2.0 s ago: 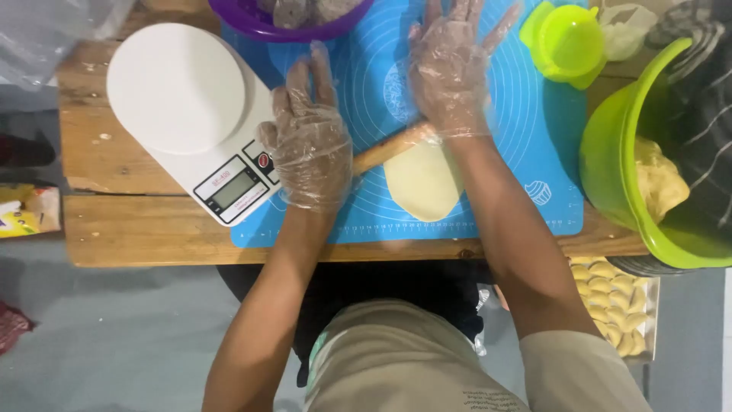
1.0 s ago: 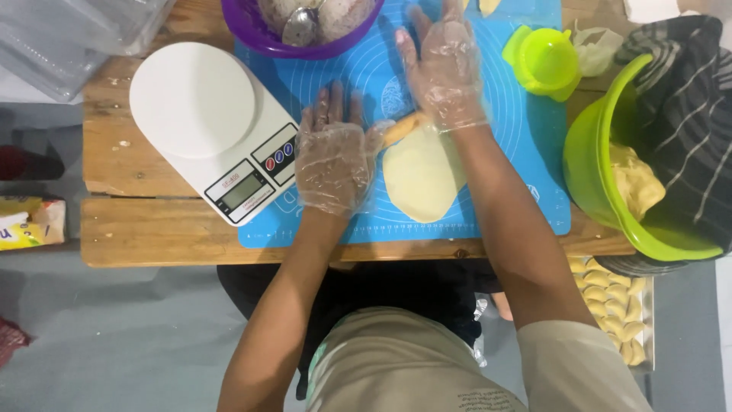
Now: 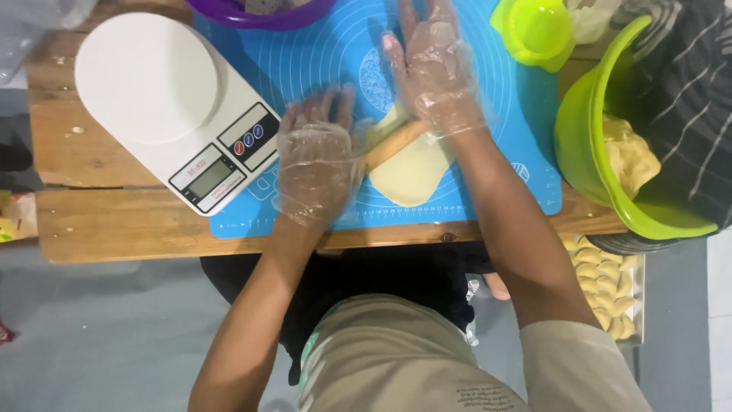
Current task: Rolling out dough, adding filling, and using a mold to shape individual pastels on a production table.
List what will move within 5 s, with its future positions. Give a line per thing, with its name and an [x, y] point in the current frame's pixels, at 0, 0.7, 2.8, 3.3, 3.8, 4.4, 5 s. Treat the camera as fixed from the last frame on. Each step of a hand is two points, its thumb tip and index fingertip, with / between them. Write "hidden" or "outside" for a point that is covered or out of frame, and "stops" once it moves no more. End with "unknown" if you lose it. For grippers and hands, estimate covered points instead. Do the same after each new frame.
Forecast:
wooden rolling pin: [391, 145] [424, 178] [440, 155] [435, 158] [416, 212] [430, 136] [412, 211]
left hand: [369, 140]/[351, 87] [416, 207]/[397, 160] [444, 89]/[409, 20] [429, 91]/[393, 29] [398, 228]/[379, 168] [427, 60]/[396, 6] [394, 243]/[381, 174]
right hand: [385, 36]/outside [437, 104]/[455, 47] [511, 88]/[518, 74] [503, 108]/[512, 57] [454, 214]/[465, 170] [475, 72]/[508, 40] [449, 220]/[462, 171]

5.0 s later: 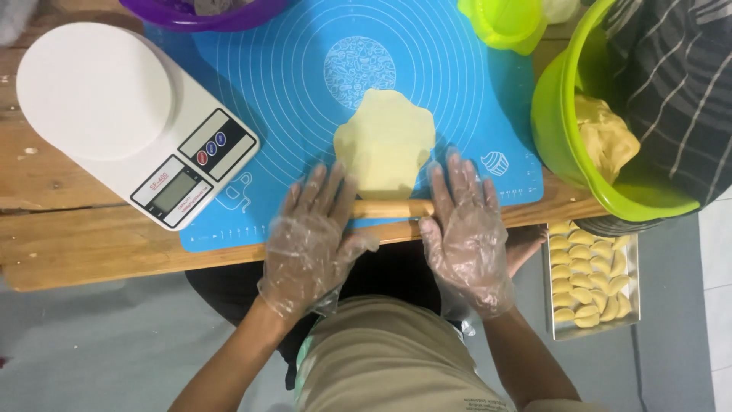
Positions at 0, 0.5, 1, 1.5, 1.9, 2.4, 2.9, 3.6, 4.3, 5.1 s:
wooden rolling pin: [387, 209] [390, 176] [389, 189] [396, 156] [391, 176] [386, 189] [390, 174] [395, 148] [399, 128] [406, 121]
left hand: [369, 243]/[352, 173] [369, 159]/[350, 102] [368, 181]/[342, 124] [371, 101]/[335, 42] [372, 153]/[343, 86] [372, 186]/[347, 126] [370, 160]/[344, 96] [374, 104]/[344, 47] [383, 67]/[343, 2] [391, 47]/outside
right hand: [426, 215]/[436, 164] [422, 143]/[432, 96] [424, 168]/[429, 118] [423, 104]/[433, 53] [419, 151]/[430, 93] [419, 176]/[423, 127] [423, 146]/[435, 90] [437, 84]/[443, 36] [446, 58]/[455, 16] [444, 57]/[458, 27]

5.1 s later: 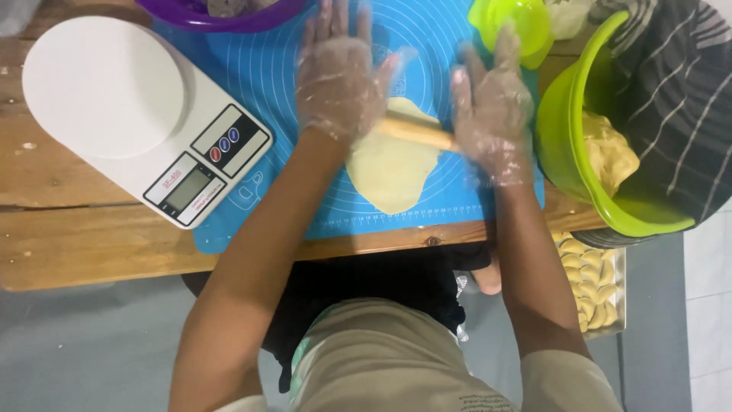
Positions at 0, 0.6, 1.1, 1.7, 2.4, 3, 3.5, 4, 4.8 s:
wooden rolling pin: [414, 133] [408, 163] [411, 161] [414, 129] [414, 126] [417, 107] [409, 133] [397, 186] [414, 174]
left hand: [403, 60]/outside [386, 136]/[371, 78] [393, 147]/[371, 82] [402, 72]/[366, 10] [408, 69]/[368, 11] [415, 22]/outside [391, 96]/[359, 33] [376, 225]/[340, 154] [404, 100]/[374, 35]
right hand: [455, 72]/[468, 43] [448, 161]/[457, 114] [454, 156]/[463, 107] [465, 93]/[479, 47] [462, 83]/[476, 42] [464, 52]/[481, 18] [450, 115]/[470, 65] [435, 220]/[449, 163] [458, 176]/[505, 147]

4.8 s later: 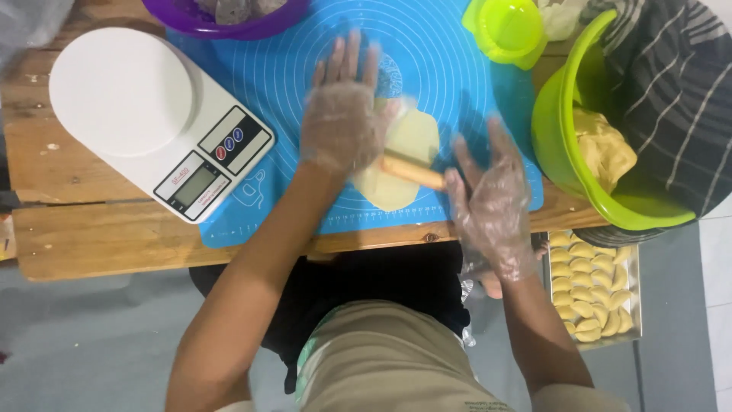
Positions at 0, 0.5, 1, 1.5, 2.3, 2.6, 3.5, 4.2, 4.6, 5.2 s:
wooden rolling pin: [409, 171] [401, 189] [406, 201] [394, 201] [408, 147] [408, 187] [416, 98] [410, 157] [418, 227] [364, 282]
left hand: [401, 101]/[372, 40] [370, 165]/[347, 102] [370, 163]/[335, 113] [378, 226]/[337, 163] [385, 147]/[366, 84] [387, 240]/[361, 174] [388, 124]/[375, 64] [369, 215]/[370, 160] [356, 136]/[335, 130] [384, 116]/[400, 103]
right hand: [451, 171]/[493, 140] [423, 225]/[432, 179] [432, 194]/[436, 157] [432, 220]/[434, 172] [453, 141]/[447, 99] [429, 225]/[436, 178] [426, 136]/[434, 84] [468, 177]/[449, 144] [429, 227]/[429, 211] [393, 271]/[396, 256]

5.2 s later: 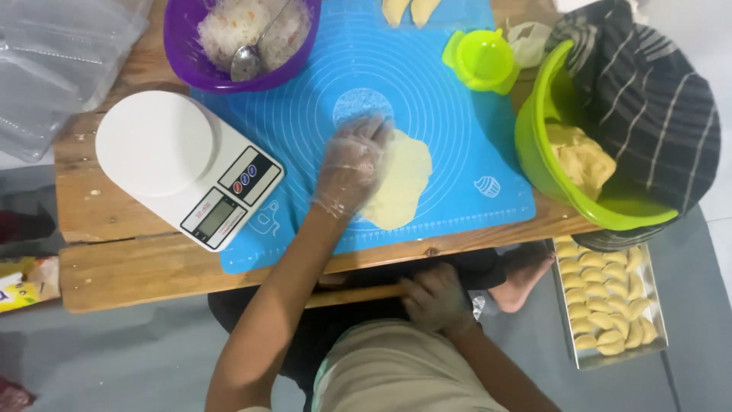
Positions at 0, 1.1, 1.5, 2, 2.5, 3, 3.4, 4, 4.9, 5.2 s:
wooden rolling pin: [372, 293] [459, 149] [460, 131] [420, 76] [420, 76] [420, 76] [420, 76] [420, 76] [475, 126] [496, 129]
small green pastel mold: [482, 61] [482, 61] [482, 61] [482, 61] [475, 62] [469, 61] [463, 64] [440, 77] [399, 161] [399, 161]
left hand: [381, 145]/[395, 133] [395, 127]/[400, 135] [382, 129]/[380, 136] [387, 139]/[387, 139] [384, 138]/[409, 136] [416, 148]/[413, 159] [404, 152]/[416, 152] [405, 155]/[417, 159] [402, 233]/[414, 208] [388, 203]/[391, 193]
right hand: [399, 288]/[401, 273] [475, 202]/[494, 193] [480, 188]/[512, 187] [458, 80]/[488, 61] [473, 50]/[486, 43] [496, 41]/[483, 36] [494, 59]/[489, 47] [470, 66]/[483, 45] [484, 132]/[453, 97] [462, 145]/[469, 122]

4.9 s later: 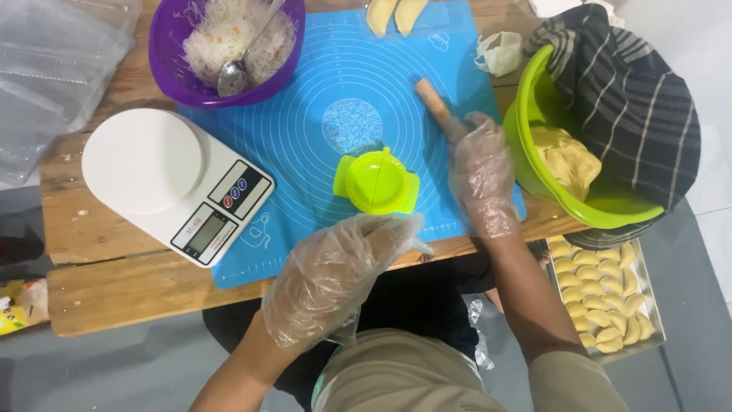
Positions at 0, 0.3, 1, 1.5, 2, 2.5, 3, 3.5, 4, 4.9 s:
wooden rolling pin: [457, 134] [480, 135] [477, 143] stops
flat dough sheet: hidden hidden [400, 214] [383, 213] [380, 185] [376, 181] [377, 181] [379, 179] [375, 180] [365, 183]
left hand: [391, 245]/[400, 221] [375, 217]/[377, 206] [381, 203]/[391, 194] [389, 180]/[393, 167] [380, 152]/[381, 135] [381, 140]/[378, 137] [376, 145]/[371, 136] [389, 191]/[379, 140] [379, 213]/[366, 139] [371, 218]/[372, 139]
right hand: [470, 137]/[437, 105] [450, 151]/[455, 128] [395, 212]/[404, 192] [417, 196]/[409, 188] [406, 157]/[403, 149] [407, 148]/[401, 142] [407, 150]/[408, 141] [397, 198]/[403, 159] [403, 189]/[412, 146] [377, 168]/[375, 133]

